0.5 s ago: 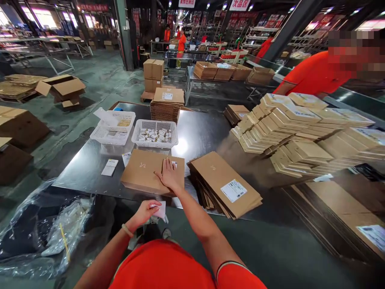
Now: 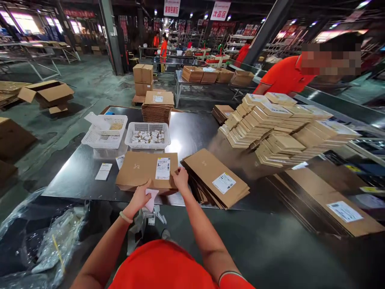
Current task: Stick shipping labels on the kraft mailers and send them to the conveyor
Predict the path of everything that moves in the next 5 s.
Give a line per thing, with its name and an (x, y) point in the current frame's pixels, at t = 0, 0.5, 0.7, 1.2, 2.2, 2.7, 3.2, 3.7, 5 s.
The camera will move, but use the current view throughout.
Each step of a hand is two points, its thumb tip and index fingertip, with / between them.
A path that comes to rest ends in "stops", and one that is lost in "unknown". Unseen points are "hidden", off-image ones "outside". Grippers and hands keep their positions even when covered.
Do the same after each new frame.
stack of white shipping labels: (151, 199) (160, 206) (159, 206) (157, 210) (161, 203) (154, 199) (155, 201) (158, 203) (161, 204)
flat kraft mailer: (147, 169) (213, 172) (216, 175) (216, 175) (216, 175) (216, 175) (216, 175) hidden hidden
flat kraft mailer: hidden (147, 170) (147, 170) (147, 170) (147, 170) (147, 170) (171, 160) (215, 173) (215, 173)
left hand: (152, 194)/(154, 183) (161, 213)/(163, 199) (160, 204)/(158, 191) (163, 209)/(158, 197) (163, 210)/(162, 206) (155, 194)/(155, 183) (156, 194)/(156, 186) (158, 199)/(156, 188) (162, 210)/(162, 207)
right hand: (171, 172)/(173, 170) (217, 184)/(228, 178) (165, 220)/(164, 213) (158, 195)/(161, 196) (169, 161)/(171, 154) (176, 168)/(176, 167) (193, 168)/(198, 167) (168, 212)/(169, 205) (167, 163)/(169, 154)

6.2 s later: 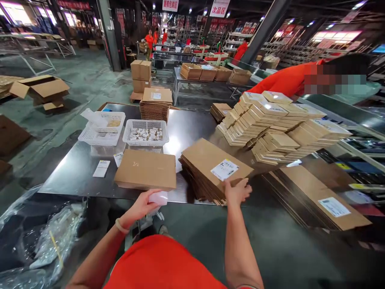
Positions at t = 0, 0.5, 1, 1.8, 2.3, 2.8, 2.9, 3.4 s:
stack of white shipping labels: (158, 198) (155, 205) (155, 194) (154, 205) (150, 197) (155, 197) (159, 197) (152, 203)
flat kraft mailer: (146, 169) (146, 169) (146, 169) (146, 169) (147, 168) (197, 169) (213, 169) (213, 169)
left hand: (161, 202)/(162, 192) (140, 185)/(143, 185) (161, 192)/(159, 187) (156, 205)/(156, 203) (149, 190)/(150, 179) (158, 201)/(159, 191) (160, 200)/(161, 187) (151, 195)/(148, 185)
right hand: (221, 175)/(230, 173) (157, 201)/(159, 196) (160, 189)/(161, 190) (154, 166)/(158, 155) (169, 171)/(171, 170) unknown

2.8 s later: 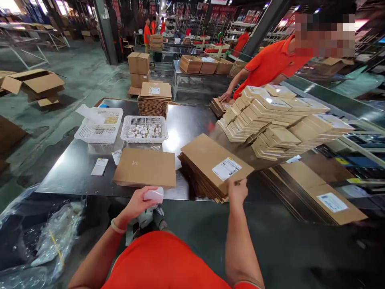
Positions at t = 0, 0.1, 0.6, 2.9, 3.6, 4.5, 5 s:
stack of white shipping labels: (154, 196) (158, 196) (151, 202) (158, 196) (154, 200) (156, 206) (148, 196)
flat kraft mailer: (197, 167) (213, 167) (213, 167) hidden hidden hidden hidden
flat kraft mailer: (145, 167) (145, 167) (145, 167) (216, 164) stops
left hand: (157, 200)/(158, 190) (160, 200)/(161, 186) (150, 195)/(147, 183) (160, 201)/(160, 187) (160, 198)/(157, 191) (156, 208)/(157, 205) (148, 189)/(150, 179)

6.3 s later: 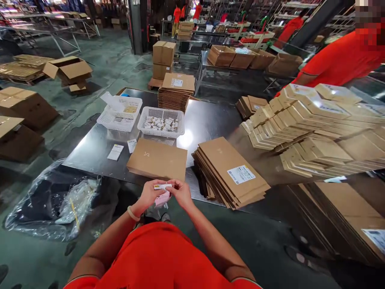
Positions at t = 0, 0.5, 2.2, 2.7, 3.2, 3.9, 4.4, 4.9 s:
stack of white shipping labels: (162, 193) (167, 189) (162, 193) (166, 200) (164, 188) (163, 198) (161, 187) (166, 182)
flat kraft mailer: hidden hidden (157, 159) (157, 159) (157, 159) (157, 159) (157, 159) (228, 154)
left hand: (168, 192)/(167, 185) (172, 189)/(171, 185) (164, 186)/(162, 178) (167, 191)/(165, 182) unknown
right hand: (164, 186)/(166, 185) (178, 154)/(178, 155) (164, 203)/(166, 201) (166, 185)/(167, 184) (170, 184)/(168, 187) (176, 154)/(180, 144) (184, 165)/(184, 167) (244, 170)/(252, 170)

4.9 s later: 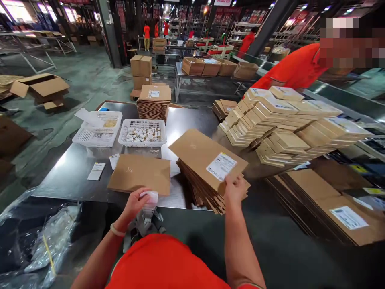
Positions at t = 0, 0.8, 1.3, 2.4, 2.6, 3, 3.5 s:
stack of white shipping labels: (150, 198) (156, 204) (156, 202) (146, 211) (145, 206) (140, 204) (148, 199)
flat kraft mailer: (208, 159) (211, 168) (211, 168) (211, 168) (211, 168) (211, 168) hidden
flat kraft mailer: (140, 173) (140, 173) (140, 173) (140, 173) (140, 173) (139, 174) (215, 161)
right hand: (224, 173)/(231, 171) (156, 197)/(158, 197) (157, 198)/(157, 195) (149, 169)/(153, 158) (151, 170)/(156, 160) (164, 176)/(165, 175) (221, 172)/(234, 172)

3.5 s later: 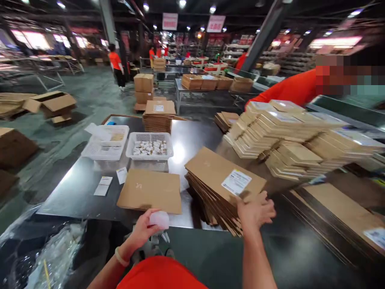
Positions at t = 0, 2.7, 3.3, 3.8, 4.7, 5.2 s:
flat kraft mailer: (150, 190) (226, 175) (226, 179) stops
flat kraft mailer: hidden (149, 189) (149, 189) (149, 189) (149, 189) (200, 172)
left hand: (163, 228)/(161, 212) (163, 227)/(164, 211) (164, 213)/(159, 196) (167, 219)/(165, 213) (154, 216)/(151, 200) (159, 215)/(160, 212)
right hand: (233, 188)/(246, 187) (239, 188)/(247, 187) (163, 206)/(165, 200) (169, 203)/(166, 205) (179, 188)/(180, 186) (226, 184)/(229, 184)

